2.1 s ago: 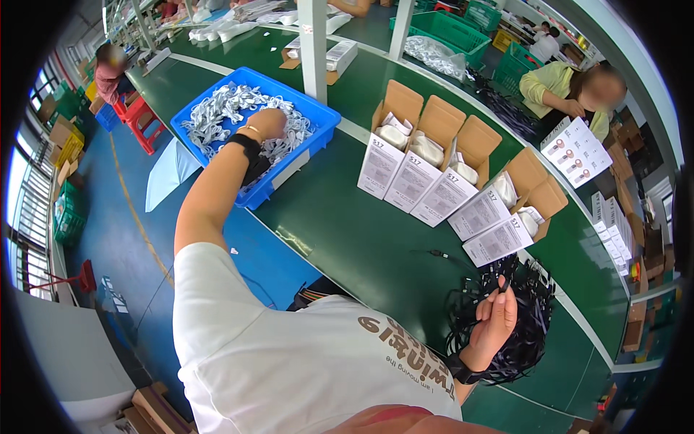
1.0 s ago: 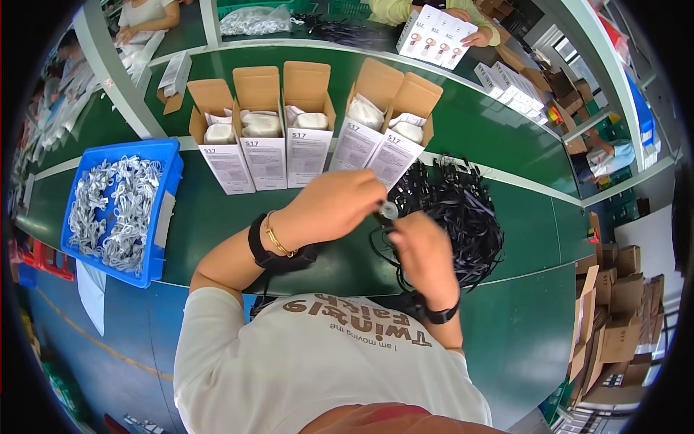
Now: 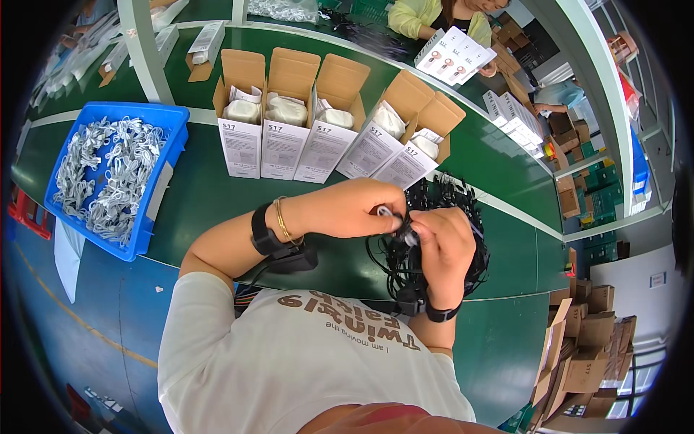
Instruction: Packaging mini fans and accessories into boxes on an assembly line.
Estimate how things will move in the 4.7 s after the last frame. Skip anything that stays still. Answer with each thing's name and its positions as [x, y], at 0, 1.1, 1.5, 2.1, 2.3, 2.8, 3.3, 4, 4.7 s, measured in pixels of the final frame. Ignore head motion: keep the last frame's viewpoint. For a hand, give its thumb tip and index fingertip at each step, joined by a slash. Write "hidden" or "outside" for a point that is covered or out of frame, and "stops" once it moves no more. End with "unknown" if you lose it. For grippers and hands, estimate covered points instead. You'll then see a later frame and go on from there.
white S17 fan box: [421, 146] [433, 200] [438, 206] [430, 203] [430, 199] [443, 186] [497, 319] [492, 348] [492, 348]
coiled white cable: [397, 222] [415, 224] [423, 231] hidden hidden hidden hidden hidden hidden
black lanyard: [403, 226] [410, 229] [429, 235] hidden hidden hidden hidden hidden hidden
black lanyard: hidden hidden hidden hidden hidden hidden hidden [291, 129] [242, 196]
left hand: [395, 214]/[394, 206] [408, 211]/[429, 160] [415, 233]/[430, 167] [413, 232]/[425, 172] [412, 228]/[423, 167] [422, 219]/[407, 142] [364, 229]/[366, 219] [258, 77]/[267, 74] [389, 244]/[396, 233]
right hand: [418, 219]/[425, 205] [419, 230]/[424, 216] [433, 237]/[443, 224] [428, 224]/[429, 212] [419, 231]/[419, 213] [409, 233]/[465, 203] [493, 322]/[523, 311] [410, 247]/[435, 222] [406, 253]/[425, 206]

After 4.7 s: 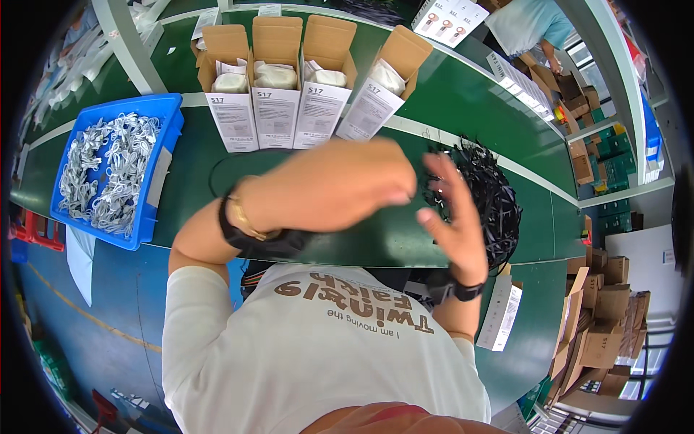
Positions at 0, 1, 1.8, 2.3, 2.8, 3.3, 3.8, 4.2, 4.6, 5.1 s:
coiled white cable: hidden hidden hidden hidden [135, 121] [353, 192] [414, 190] [390, 179] [397, 191] [406, 139]
black lanyard: [233, 163] [437, 225] [417, 214] [439, 200] [432, 195] [399, 187] [415, 216] [403, 181] [403, 186] [400, 141]
left hand: [394, 201]/[401, 189] [362, 204]/[353, 202] [346, 208]/[345, 202] [144, 129]/[147, 121] [136, 122]/[134, 113] [350, 204]/[370, 162] [415, 196]/[418, 189] [380, 167]/[383, 164] [385, 177]/[389, 172] [383, 161]/[399, 157]
right hand: [416, 215]/[433, 164] [533, 232]/[535, 231] [476, 188]/[450, 187] [462, 192]/[448, 184] [440, 200]/[442, 188] [403, 173]/[403, 165] [424, 194]/[417, 187] [395, 197]/[399, 191] [403, 177]/[405, 169] [417, 148]/[391, 125]

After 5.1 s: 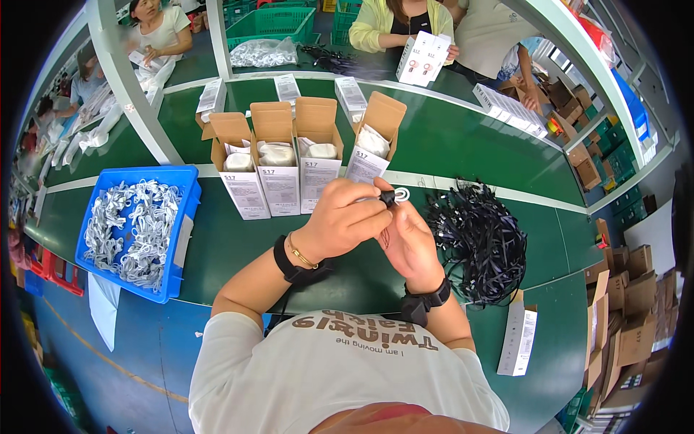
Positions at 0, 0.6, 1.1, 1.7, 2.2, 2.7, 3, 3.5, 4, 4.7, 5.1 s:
white S17 fan box: [373, 143] [377, 138] [401, 199] [406, 210] [405, 205] [415, 211] [450, 227] [514, 329] [516, 350] stops
coiled white cable: [393, 196] [395, 123] [409, 220] hidden hidden hidden hidden hidden hidden hidden hidden
black lanyard: [387, 199] [392, 129] [403, 222] hidden hidden hidden hidden hidden hidden hidden hidden
black lanyard: hidden hidden hidden hidden hidden hidden hidden hidden [433, 214] [427, 254] [481, 289]
left hand: [376, 218]/[387, 214] [376, 197]/[381, 165] [392, 227]/[391, 167] [408, 250]/[401, 184] [405, 243]/[391, 169] [404, 250]/[380, 179] [414, 267]/[413, 214] [442, 211]/[445, 208] [433, 213]/[435, 210] [456, 269]/[472, 257] [411, 259]/[415, 260]
right hand: [402, 203]/[378, 185] [397, 130]/[393, 123] [411, 222]/[405, 207] [410, 233]/[408, 223] [411, 255]/[410, 220] [379, 258]/[412, 219] [419, 253]/[449, 228] [504, 345]/[531, 336] [516, 293]/[524, 282] [435, 259]/[435, 256] [539, 331]/[537, 328]

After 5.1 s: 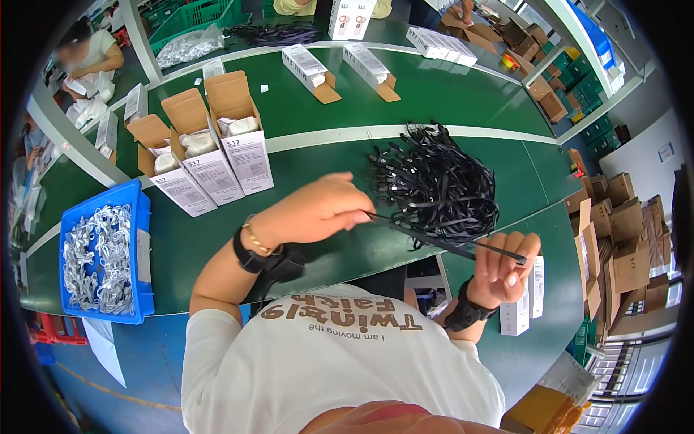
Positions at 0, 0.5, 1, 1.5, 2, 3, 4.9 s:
white S17 fan box: [242, 135] [242, 135] [242, 135] [242, 135] [242, 135] [242, 135] [244, 116]
coiled white cable: hidden hidden hidden hidden hidden [296, 202] [245, 130]
black lanyard: [445, 239] [432, 220] [373, 220] [373, 209] [379, 197] [311, 188] [246, 127]
left hand: [360, 218]/[366, 218] [332, 206]/[336, 208] [364, 221]/[366, 216] [218, 225]/[217, 223] [132, 225]/[132, 219] [275, 215]/[279, 199] [235, 144]/[213, 111]
right hand: [522, 278]/[519, 274] [540, 227]/[534, 204] [377, 217]/[375, 191] [405, 177]/[388, 182] [392, 182]/[376, 176] [314, 187]/[310, 182] [254, 130]/[249, 118]

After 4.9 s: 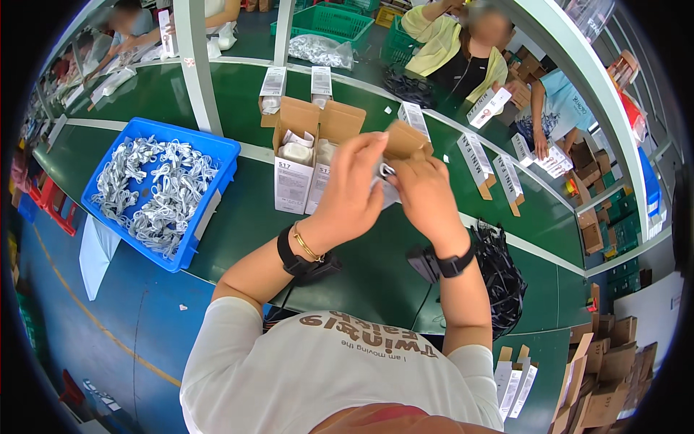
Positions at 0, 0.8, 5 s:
white S17 fan box: [396, 161] [419, 230] hidden
white S17 fan box: [321, 86] [321, 86] [355, 110]
coiled white cable: [386, 171] [427, 238] hidden
black lanyard: [388, 169] [422, 236] hidden
left hand: [379, 181]/[388, 143] [406, 258]/[415, 214] unknown
right hand: [395, 177]/[394, 162] [429, 240]/[431, 226] [354, 134]/[358, 135]

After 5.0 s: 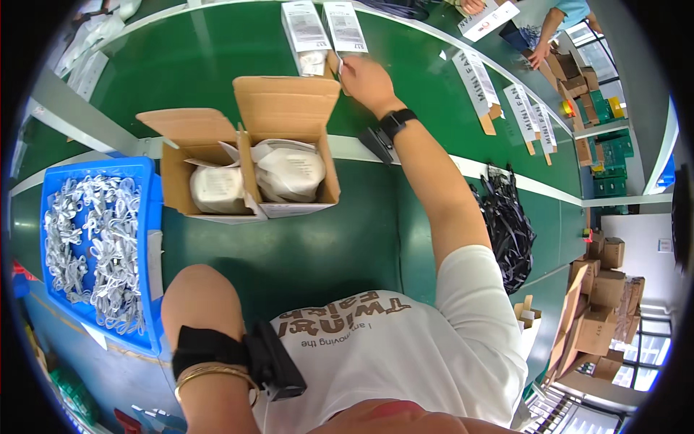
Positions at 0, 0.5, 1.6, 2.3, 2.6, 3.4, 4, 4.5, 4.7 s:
white S17 fan box: [307, 40] [361, 50] [372, 144] [359, 138] stops
white S17 fan box: [345, 33] [383, 39] [412, 167] [409, 157] stops
black lanyard: hidden hidden hidden [535, 255] [507, 266] [429, 289] [495, 303] [482, 266] [438, 231]
right hand: [346, 66]/[351, 65] [404, 49]/[409, 50] [434, 215]/[423, 202] [538, 254]/[541, 254] [475, 286]/[481, 281] [441, 362]/[442, 356] [547, 359]/[540, 352] [540, 274]/[551, 260] [451, 258]/[475, 239]

